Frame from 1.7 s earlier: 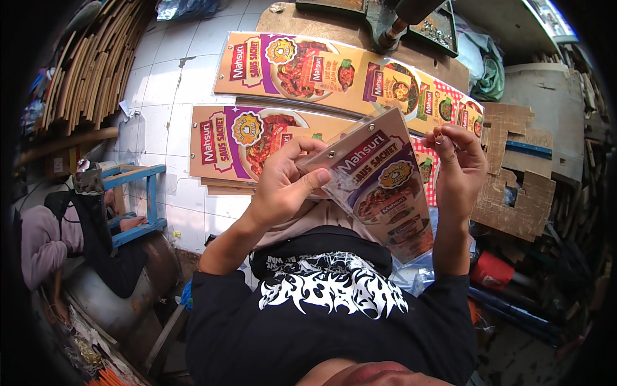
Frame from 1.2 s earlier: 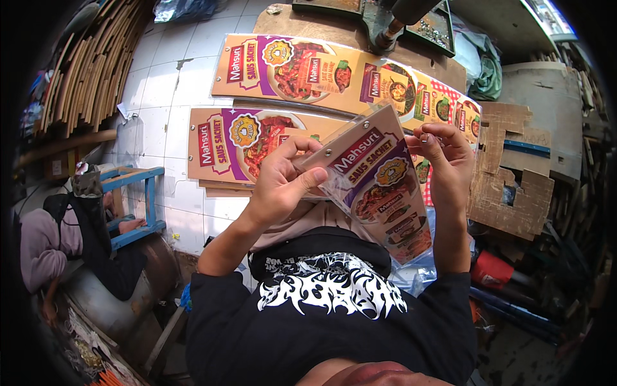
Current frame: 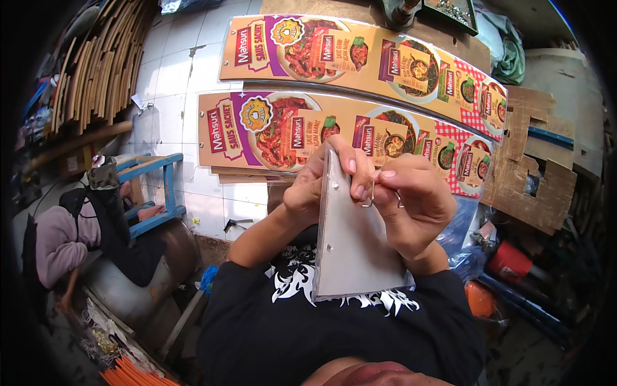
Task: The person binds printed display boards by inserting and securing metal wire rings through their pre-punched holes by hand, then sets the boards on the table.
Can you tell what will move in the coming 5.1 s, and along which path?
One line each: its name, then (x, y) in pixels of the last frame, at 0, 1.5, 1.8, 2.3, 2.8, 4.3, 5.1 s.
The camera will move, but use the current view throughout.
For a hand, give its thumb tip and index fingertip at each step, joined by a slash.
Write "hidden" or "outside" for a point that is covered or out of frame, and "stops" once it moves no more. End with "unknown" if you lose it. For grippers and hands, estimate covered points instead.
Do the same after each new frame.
printed sauce display board: (355, 241) (338, 251) (340, 251) (339, 250) (339, 251) (343, 254) (346, 256)
small bent metal wire ring: (383, 191) (359, 205) (361, 203) (365, 195) (358, 203) stops
left hand: (326, 177)/(348, 166) (318, 202)/(351, 184) (319, 205)/(346, 188) (324, 192)/(349, 179) (318, 202)/(345, 186) (320, 205)/(342, 187) (326, 209)/(343, 191)
right hand: (369, 189)/(383, 174) (355, 199)/(356, 191) (354, 193)/(359, 188) (355, 186)/(364, 179) (350, 193)/(355, 188) (359, 202)/(356, 196) (360, 201)/(358, 195)

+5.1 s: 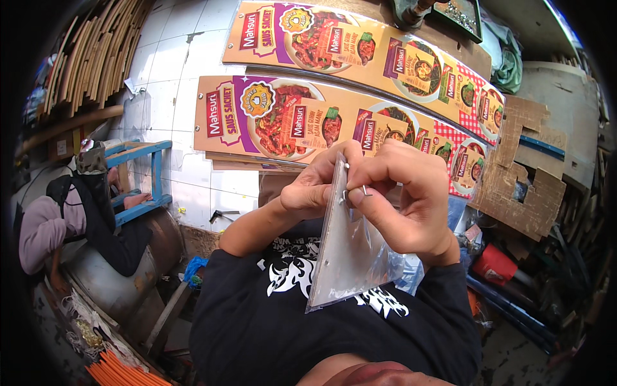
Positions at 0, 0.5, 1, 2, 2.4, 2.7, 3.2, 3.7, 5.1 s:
printed sauce display board: (349, 247) (349, 247) (344, 247) (343, 250) (343, 250) (343, 251) (349, 256) (344, 250) (351, 234)
small bent metal wire ring: (360, 190) (354, 192) (364, 200) (362, 204) (362, 205) (361, 205) (364, 182) (363, 203) (397, 170)
right hand: (365, 192)/(364, 186) (367, 193)/(361, 187) (365, 197)/(362, 188) (359, 196)/(358, 189) (361, 199)/(359, 191) (357, 198)/(356, 190) (360, 181)/(366, 171) (357, 199)/(360, 189) (390, 173)/(404, 162)

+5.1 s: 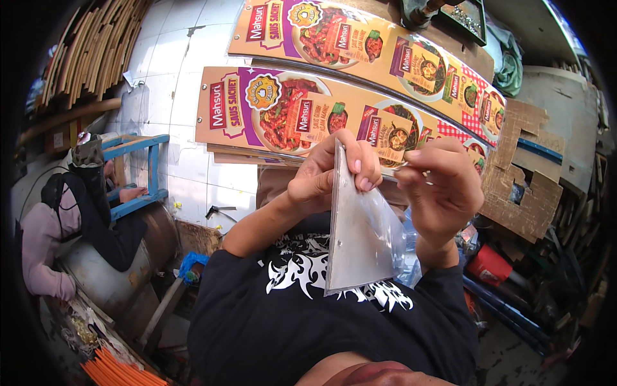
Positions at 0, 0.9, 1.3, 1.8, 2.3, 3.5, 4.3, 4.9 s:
printed sauce display board: (362, 230) (427, 155) (432, 163) (448, 193) (490, 228) (454, 168) (479, 184) (509, 208)
small bent metal wire ring: (409, 166) (407, 172) (411, 184) (442, 213) (500, 256) (443, 182) (473, 203) (513, 243)
left hand: (335, 178)/(353, 170) (381, 178)/(379, 135) (386, 200)/(385, 149) (384, 281)/(416, 170) (455, 266)/(489, 236) (409, 215)/(422, 159) (442, 249)/(465, 180) (493, 228)/(513, 222)
right hand: (401, 169)/(416, 158) (408, 167)/(423, 166) (411, 178)/(428, 178) (429, 203)/(451, 203) (486, 245)/(496, 240) (433, 181)/(458, 180) (464, 195)/(483, 197) (504, 228)/(511, 227)

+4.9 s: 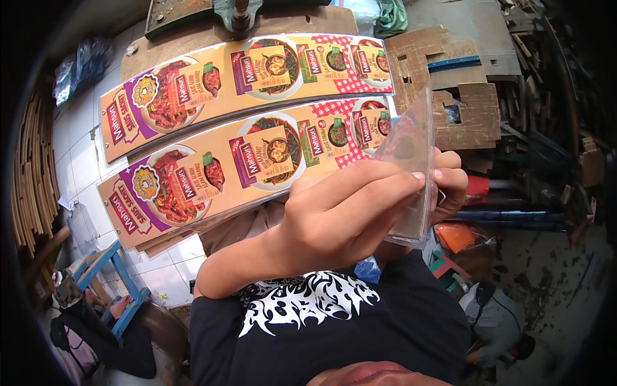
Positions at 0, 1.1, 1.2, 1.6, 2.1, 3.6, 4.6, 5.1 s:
printed sauce display board: (410, 159) (401, 153) (402, 153) (392, 153) (386, 162) (293, 190) (253, 156) (253, 156)
small bent metal wire ring: (440, 191) (422, 186) (421, 186) (415, 182) (417, 180) (350, 138) (447, 153) (434, 162)
left hand: (399, 193)/(415, 177) (394, 180)/(388, 175) (390, 179)/(383, 173) (369, 179)/(362, 166) (341, 179)/(337, 163) (213, 207)/(213, 200) (134, 270)/(113, 260) (196, 259)/(192, 250)
right hand: (418, 182)/(429, 175) (406, 180)/(416, 172) (404, 181)/(416, 172) (402, 176)/(414, 169) (404, 173)/(415, 168) (346, 141)/(350, 132) (441, 152)/(443, 146) (428, 157)/(432, 153)

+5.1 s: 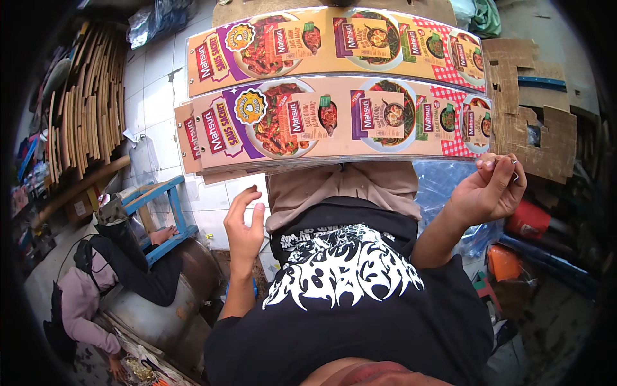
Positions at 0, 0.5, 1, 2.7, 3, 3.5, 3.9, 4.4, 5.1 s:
printed sauce display board: (345, 116) (346, 116) (346, 113) (345, 116) (342, 114) (346, 121) (342, 121) (332, 117) (325, 112)
small bent metal wire ring: (514, 169) (440, 159) (453, 147) (445, 156) (482, 121) (491, 119) hidden hidden (514, 138)
stack of printed display boards: (339, 127) (339, 127) (339, 127) (339, 127) (339, 127) (344, 124) (342, 125) (329, 110) (322, 105)
left hand: (258, 204)/(257, 194) (270, 167)/(270, 121) (265, 158)/(276, 113) (266, 169)/(273, 117) (274, 171)/(269, 111) (185, 133)/(174, 131) (195, 137)/(199, 135) (157, 164)/(148, 149) (180, 146)/(162, 117)
right hand: (510, 162)/(514, 159) (438, 155)/(438, 154) (456, 146)/(455, 143) (444, 156)/(443, 153) (480, 122)/(476, 118) (494, 119)/(489, 120) (491, 114)/(485, 116) (535, 142)/(533, 130) (521, 142)/(517, 136)

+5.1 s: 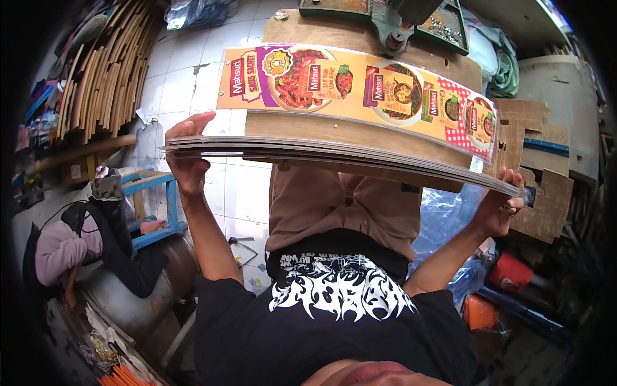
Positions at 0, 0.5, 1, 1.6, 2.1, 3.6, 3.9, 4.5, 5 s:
small bent metal wire ring: (507, 207) hidden hidden hidden hidden hidden hidden hidden (460, 188)
stack of printed display boards: (347, 156) (347, 157) (346, 169) (345, 157) stops
printed sauce display board: (359, 84) (359, 84) (359, 84) (359, 84) (359, 84) (363, 77) (356, 64) (384, 129) (390, 196)
left hand: (205, 159)/(193, 124) (203, 139)/(200, 125) (231, 136)/(229, 133) (233, 119)/(213, 104) (222, 98)/(212, 89) (225, 92)/(212, 78) (221, 87)/(209, 77) (189, 111)/(203, 86) (310, 159)/(319, 127)
right hand: (513, 210)/(510, 205) (519, 189)/(513, 183) (482, 160)/(477, 162) (491, 157)/(487, 155) (489, 146)/(489, 148) (519, 133)/(512, 125) (538, 147)/(532, 137) (515, 211)/(513, 201) (468, 188)/(473, 180)

